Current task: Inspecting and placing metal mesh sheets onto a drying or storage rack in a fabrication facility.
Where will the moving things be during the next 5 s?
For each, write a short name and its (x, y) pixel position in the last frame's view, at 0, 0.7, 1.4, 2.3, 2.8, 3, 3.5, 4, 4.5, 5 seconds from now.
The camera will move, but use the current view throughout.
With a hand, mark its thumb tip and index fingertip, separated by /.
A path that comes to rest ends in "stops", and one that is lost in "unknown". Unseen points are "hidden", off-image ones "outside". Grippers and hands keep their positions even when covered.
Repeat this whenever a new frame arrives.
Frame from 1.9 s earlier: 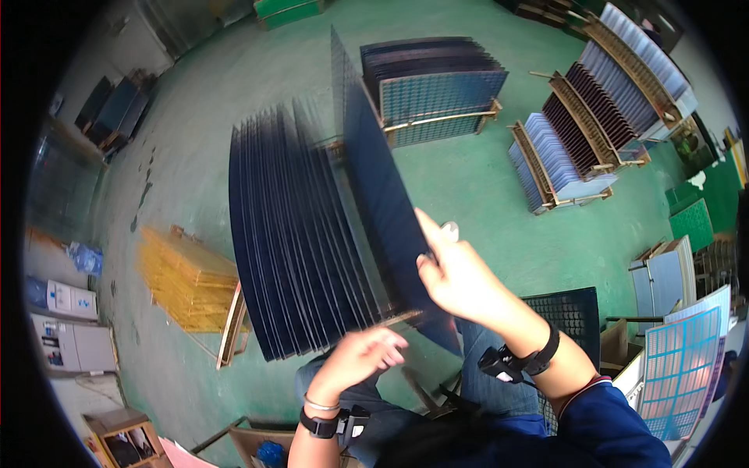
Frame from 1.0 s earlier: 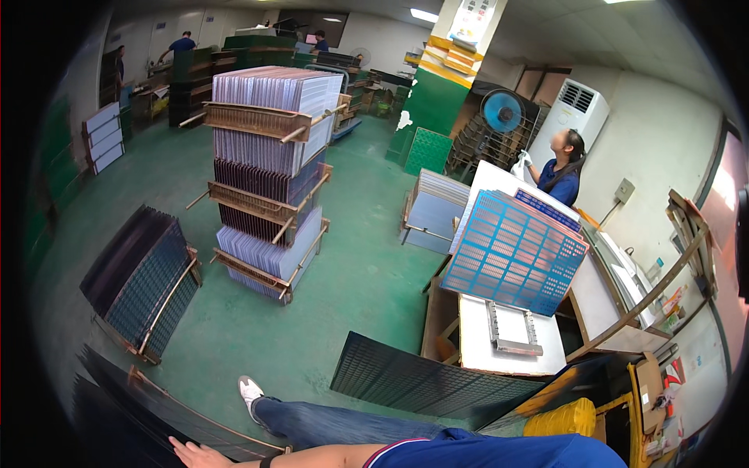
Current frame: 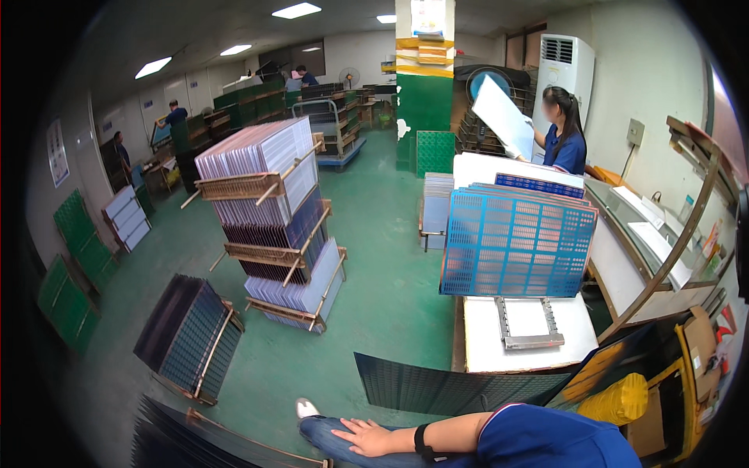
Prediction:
blue copper-patterned metal sheet: hidden hidden outside hidden (150, 444) (172, 410) (240, 436) (218, 440) outside (281, 459)
right hand: (352, 448)/(331, 431) (340, 428)/(331, 410) (338, 420)/(331, 404) outside (307, 411)/(292, 413) (320, 437)/(297, 426) (375, 322)/(359, 311) (321, 314)/(311, 312) (304, 249)/(293, 246) (365, 269)/(344, 271)

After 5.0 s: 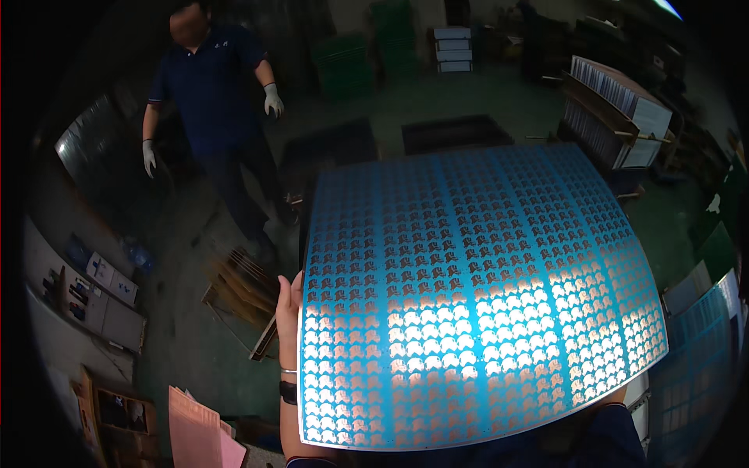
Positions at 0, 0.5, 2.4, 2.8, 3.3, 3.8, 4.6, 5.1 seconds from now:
blue copper-patterned metal sheet: (468, 287) (467, 274) (467, 183) (417, 231) (392, 234) (392, 227) (391, 223) (382, 242)
left hand: (295, 277)/(317, 264) (313, 278)/(318, 260) (435, 291)/(439, 289) (430, 329)/(431, 330) (415, 342)/(427, 344) (382, 287)/(381, 274) unknown
right hand: (642, 262)/(630, 246) (650, 294)/(635, 276) (548, 300)/(564, 250) (448, 288)/(448, 247) (427, 250)/(418, 208) (410, 245)/(404, 208) (419, 255)/(412, 211) (395, 257)/(391, 224)

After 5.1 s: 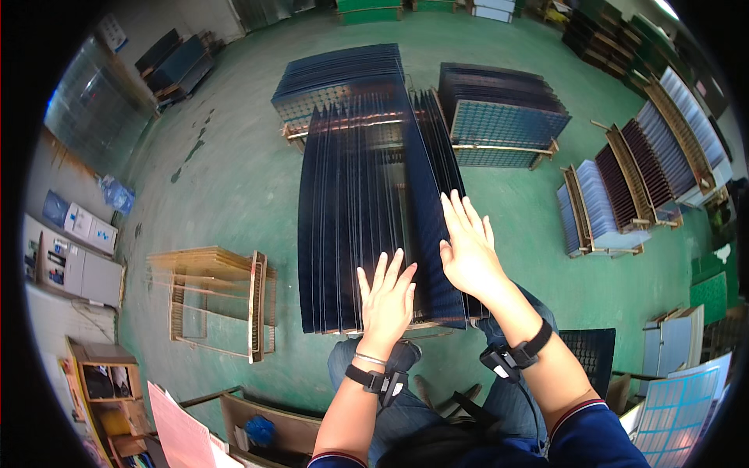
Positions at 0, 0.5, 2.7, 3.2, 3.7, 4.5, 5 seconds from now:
blue copper-patterned metal sheet: hidden hidden (565, 272) (560, 222) (550, 260) (529, 274) (600, 192)
left hand: (411, 285)/(413, 266) (405, 282)/(401, 251) (287, 316)/(309, 309) (307, 354)/(330, 310) (274, 333)/(282, 306) (234, 333)/(244, 316) (181, 355)/(176, 329)
right hand: (446, 247)/(448, 199) (417, 268)/(417, 227) (662, 309)/(649, 293) (636, 312)/(629, 293) (673, 328)/(675, 297) (675, 322)/(661, 310) (701, 274)/(700, 261)

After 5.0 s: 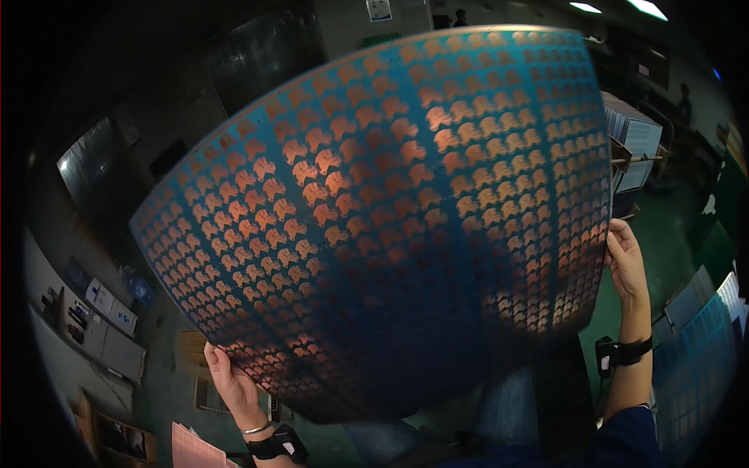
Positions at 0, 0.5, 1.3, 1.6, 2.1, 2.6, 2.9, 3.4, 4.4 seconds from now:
blue copper-patterned metal sheet: (392, 222) (447, 312) (437, 315) (430, 312) (431, 308) (428, 287) (420, 280) (407, 266) (418, 266)
left hand: (219, 347)/(219, 332) (266, 329)/(283, 306) (322, 337)/(323, 314) (326, 339)/(324, 316) (326, 341)/(324, 317) (338, 362)/(331, 334) (308, 350)/(323, 343) (290, 369)/(305, 362) (273, 386)/(287, 377)
right hand: (608, 232)/(604, 223) (629, 264)/(621, 248) (622, 290)/(610, 279) (595, 296)/(584, 289) (592, 297)/(580, 290) (591, 301)/(580, 295) (590, 305)/(580, 301) (576, 313)/(567, 307) (547, 338)/(544, 312)

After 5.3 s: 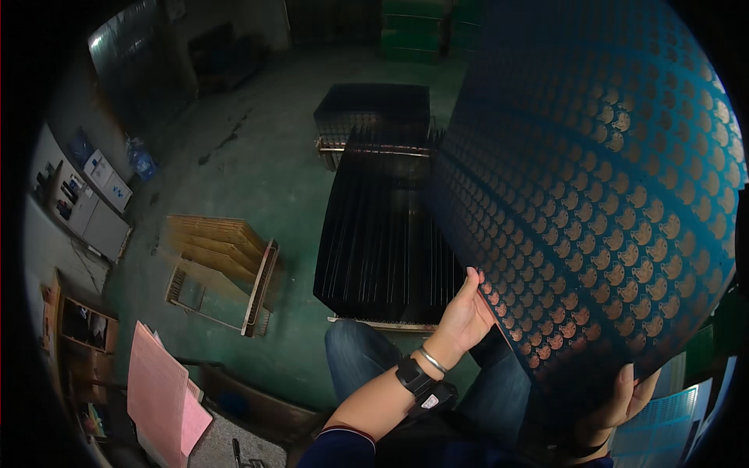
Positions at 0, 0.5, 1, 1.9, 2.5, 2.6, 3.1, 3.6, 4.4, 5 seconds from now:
blue copper-patterned metal sheet: (585, 199) (479, 227) (451, 237) (432, 221) hidden hidden hidden hidden hidden hidden
blue copper-patterned metal sheet: hidden hidden hidden hidden hidden hidden (414, 220) (532, 221) (514, 240) (509, 168)
left hand: (475, 261)/(488, 269) (435, 321)/(444, 329) (420, 327)/(439, 330) (394, 283)/(395, 259) (392, 283)/(398, 261) (391, 283)/(396, 259) (398, 278)/(403, 254) (393, 269)/(401, 273) (309, 259)/(334, 275) (312, 278)/(329, 260)
right hand: (627, 370)/(643, 329) (515, 299)/(523, 265) (471, 281)/(476, 247) (443, 236)/(444, 200) (432, 254)/(423, 226) (422, 256)/(422, 244) (423, 243)/(428, 238) (682, 317)/(699, 291) (618, 304)/(607, 294) (584, 314)/(577, 295)

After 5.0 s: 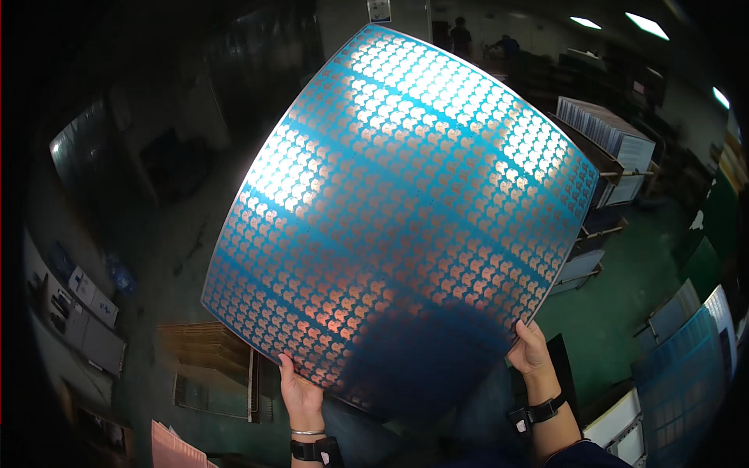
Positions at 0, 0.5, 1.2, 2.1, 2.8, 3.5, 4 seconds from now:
blue copper-patterned metal sheet: (404, 222) (407, 286) (388, 292) (405, 327) (374, 241) (393, 244) (414, 278)
left hand: (281, 355)/(292, 339) (237, 367)/(252, 365) (209, 367)/(210, 356) (230, 334)/(244, 321) (284, 341)/(300, 319) (271, 350)/(278, 334) (268, 338)/(284, 326)
right hand: (525, 315)/(514, 302) (561, 301)/(563, 273) (562, 295)/(554, 282) (608, 226)/(597, 217) (528, 304)/(522, 281) (572, 316)/(562, 318) (574, 300)/(567, 309)

